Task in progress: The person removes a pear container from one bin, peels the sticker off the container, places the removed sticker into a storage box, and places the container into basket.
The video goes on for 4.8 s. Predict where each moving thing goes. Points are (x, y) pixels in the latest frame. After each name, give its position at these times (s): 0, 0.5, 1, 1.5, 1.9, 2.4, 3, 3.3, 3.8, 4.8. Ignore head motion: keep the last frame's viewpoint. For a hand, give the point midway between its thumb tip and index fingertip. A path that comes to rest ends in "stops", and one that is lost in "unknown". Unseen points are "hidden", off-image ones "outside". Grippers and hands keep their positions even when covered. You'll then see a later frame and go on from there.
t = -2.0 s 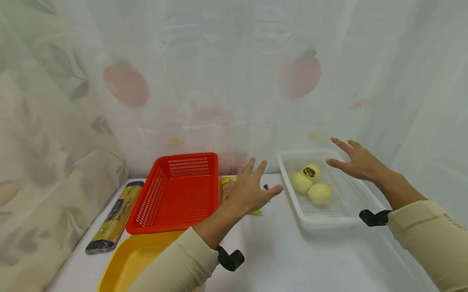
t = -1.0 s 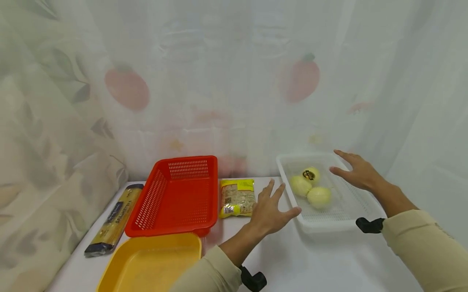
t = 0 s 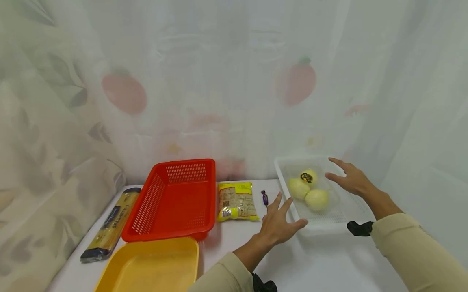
clear plastic container of pears: (310, 189) (310, 189) (310, 189) (310, 189) (310, 189) (310, 189) (310, 189) (310, 186) (313, 186) (321, 184)
round black and gold sticker: (306, 177) (306, 177) (306, 177) (306, 177) (306, 177) (306, 177) (306, 177) (305, 176) (308, 174) (320, 171)
left hand: (295, 209) (300, 211) (302, 215) stops
right hand: (324, 167) (323, 169) (323, 171) (325, 173) (326, 177) (325, 185) (326, 189) (325, 188) (330, 186) (342, 184)

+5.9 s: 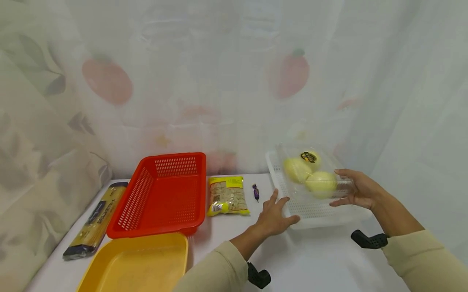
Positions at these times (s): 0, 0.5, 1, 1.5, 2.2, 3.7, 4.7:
clear plastic container of pears: (311, 173) (307, 170) (294, 174) (279, 180) (263, 195) (251, 230) (249, 241)
round black and gold sticker: (309, 157) (304, 154) (290, 157) (277, 164) (260, 179) (247, 216) (246, 226)
left hand: (289, 208) (269, 176) (270, 171) (260, 183) (241, 199) (226, 241) (226, 251)
right hand: (332, 171) (328, 169) (316, 172) (299, 182) (286, 206) (273, 243) (270, 252)

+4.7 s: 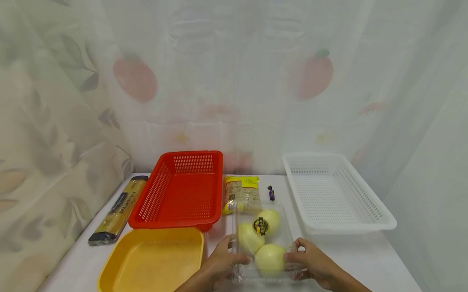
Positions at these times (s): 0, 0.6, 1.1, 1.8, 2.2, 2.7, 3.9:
right hand: (285, 255) (282, 257) (282, 256) (292, 241) (291, 232) (278, 220) (255, 214)

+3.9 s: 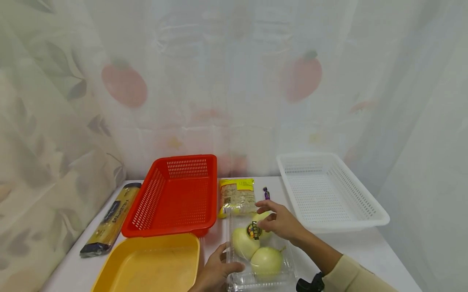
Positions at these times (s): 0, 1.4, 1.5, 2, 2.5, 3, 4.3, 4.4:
right hand: (251, 217) (244, 225) (244, 224) (246, 227) (247, 224) (249, 223) (247, 229) (247, 229)

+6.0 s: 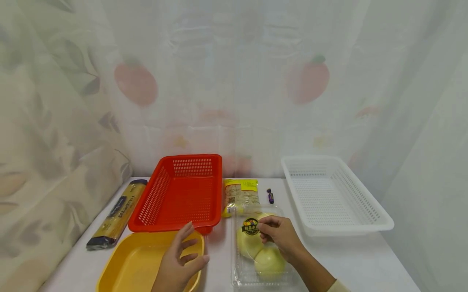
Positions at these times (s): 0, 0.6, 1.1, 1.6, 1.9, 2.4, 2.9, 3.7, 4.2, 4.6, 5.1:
left hand: (195, 237) (175, 235) (158, 233) (143, 238) (135, 242) (126, 246) (122, 253) unknown

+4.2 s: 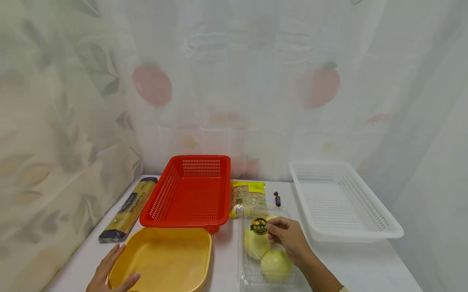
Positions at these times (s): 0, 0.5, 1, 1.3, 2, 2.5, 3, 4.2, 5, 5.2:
round black and gold sticker: (260, 226) (260, 226) (260, 226) (260, 225) (254, 223) (242, 220) (223, 218) (185, 228) (168, 235) (164, 240)
right hand: (261, 227) (261, 227) (261, 227) (261, 226) (256, 225) (244, 223) (226, 220) (186, 228) (169, 237) (166, 241)

